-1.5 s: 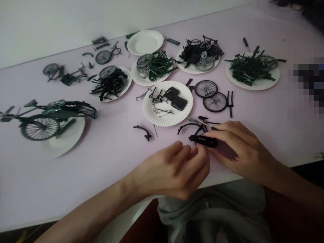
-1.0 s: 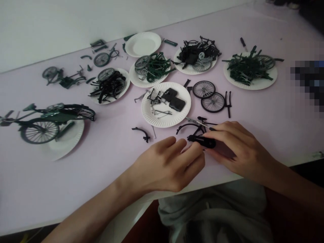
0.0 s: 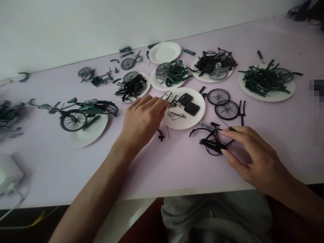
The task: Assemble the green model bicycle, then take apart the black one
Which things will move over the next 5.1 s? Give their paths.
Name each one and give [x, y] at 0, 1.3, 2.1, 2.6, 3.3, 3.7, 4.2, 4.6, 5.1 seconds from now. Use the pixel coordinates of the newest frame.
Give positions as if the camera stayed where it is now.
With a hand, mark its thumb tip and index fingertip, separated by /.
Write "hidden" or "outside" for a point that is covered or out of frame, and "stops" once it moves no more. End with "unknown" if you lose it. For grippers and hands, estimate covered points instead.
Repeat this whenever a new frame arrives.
black model bicycle frame: [212, 140] [211, 140] [213, 140] [212, 139] [212, 139] [212, 140] [215, 139] [219, 138] [219, 137]
left hand: [165, 107]/[167, 110] [176, 118]/[178, 121] [195, 144]/[197, 144] [166, 110]/[168, 109] [171, 110]/[175, 104] [176, 111]/[179, 111] [202, 143]/[211, 144] [215, 155]/[221, 159] [218, 157]/[227, 160]

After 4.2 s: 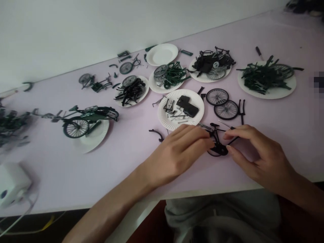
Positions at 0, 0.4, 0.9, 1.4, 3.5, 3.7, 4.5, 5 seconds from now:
left hand: [202, 145]/[212, 146] [215, 158]/[222, 160] [219, 159]/[228, 161] [222, 161]/[226, 163] unknown

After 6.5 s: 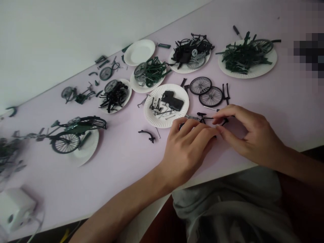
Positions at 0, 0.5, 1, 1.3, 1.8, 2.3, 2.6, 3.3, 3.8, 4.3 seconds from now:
small black-handled screwdriver: [217, 110] [217, 110] [217, 110] [217, 111] [217, 111] [217, 112] [217, 111] [229, 122] [226, 121] [225, 122]
left hand: [213, 134]/[217, 135] [213, 135]/[216, 136] [212, 137]/[215, 135] [212, 137]/[215, 137] [203, 141]/[210, 137] [212, 146]/[215, 148] [208, 144]/[214, 146] [213, 143]/[220, 144] [214, 144]/[221, 147] [212, 149]/[221, 149]
right hand: [218, 128]/[214, 121] [219, 127]/[214, 120] [218, 127]/[214, 122] [218, 129]/[213, 122] [218, 130]/[212, 124] [219, 128]/[213, 123] [219, 128]/[213, 123] [217, 136]/[216, 132] [217, 135]/[218, 129] [215, 137]/[218, 132]

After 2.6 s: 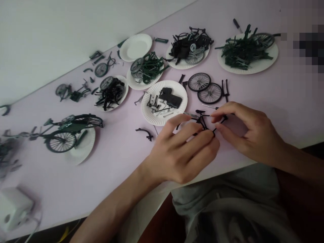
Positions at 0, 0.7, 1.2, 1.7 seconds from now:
small black-handled screwdriver: [216, 108] [229, 119] [225, 119] [224, 120]
left hand: [207, 143]/[213, 145] [212, 141]/[219, 142] [213, 142]/[220, 145] [210, 147]/[220, 147]
right hand: [218, 125]/[212, 120] [216, 134]/[215, 130] [216, 133]/[217, 127] [214, 135]/[217, 130]

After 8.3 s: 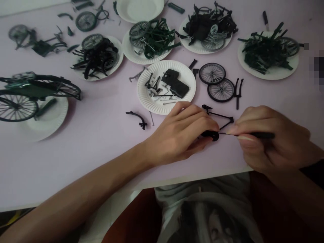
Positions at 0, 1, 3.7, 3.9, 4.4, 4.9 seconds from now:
black model bicycle frame: [213, 123] [209, 132] [202, 133] [203, 132] [205, 134] [202, 131]
small black-handled screwdriver: [253, 135] [236, 134] [222, 135] [226, 136] [222, 135] [223, 138]
left hand: [211, 137]/[217, 132] [209, 136]/[227, 122] [211, 135]/[214, 129] [210, 137]/[214, 132] [213, 137]/[213, 126] [212, 138]/[214, 130]
right hand: [230, 131]/[228, 136] [216, 131]/[223, 137] [220, 135]/[203, 132] [210, 137]/[218, 141] [221, 134]/[206, 122] [209, 138]/[214, 133]

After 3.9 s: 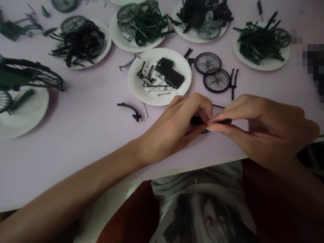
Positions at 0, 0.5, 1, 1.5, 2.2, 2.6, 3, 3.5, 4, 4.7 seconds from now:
black model bicycle frame: [199, 121] [202, 122] [199, 120] [199, 121] [203, 123] [202, 117] [202, 117] [200, 117] [210, 124] [183, 92]
small black-handled screwdriver: [223, 122] [220, 120] [220, 124] [217, 122] [217, 115] [237, 108] [252, 129] [233, 128] [244, 130] hidden
left hand: [206, 125]/[211, 119] [210, 126]/[210, 114] [208, 127]/[211, 117] [204, 125]/[210, 115] [204, 131]/[215, 116] [164, 91]/[173, 92] [153, 103]/[175, 61] [150, 88]/[151, 64] [203, 131]/[205, 118] [179, 99]/[172, 95]
right hand: [207, 124]/[215, 127] [218, 120]/[203, 107] [206, 125]/[211, 120] [207, 122]/[207, 127] [221, 109]/[214, 112] [242, 105]/[235, 111] [223, 123]/[226, 122] [212, 127]/[211, 120] [217, 125]/[220, 116] unknown

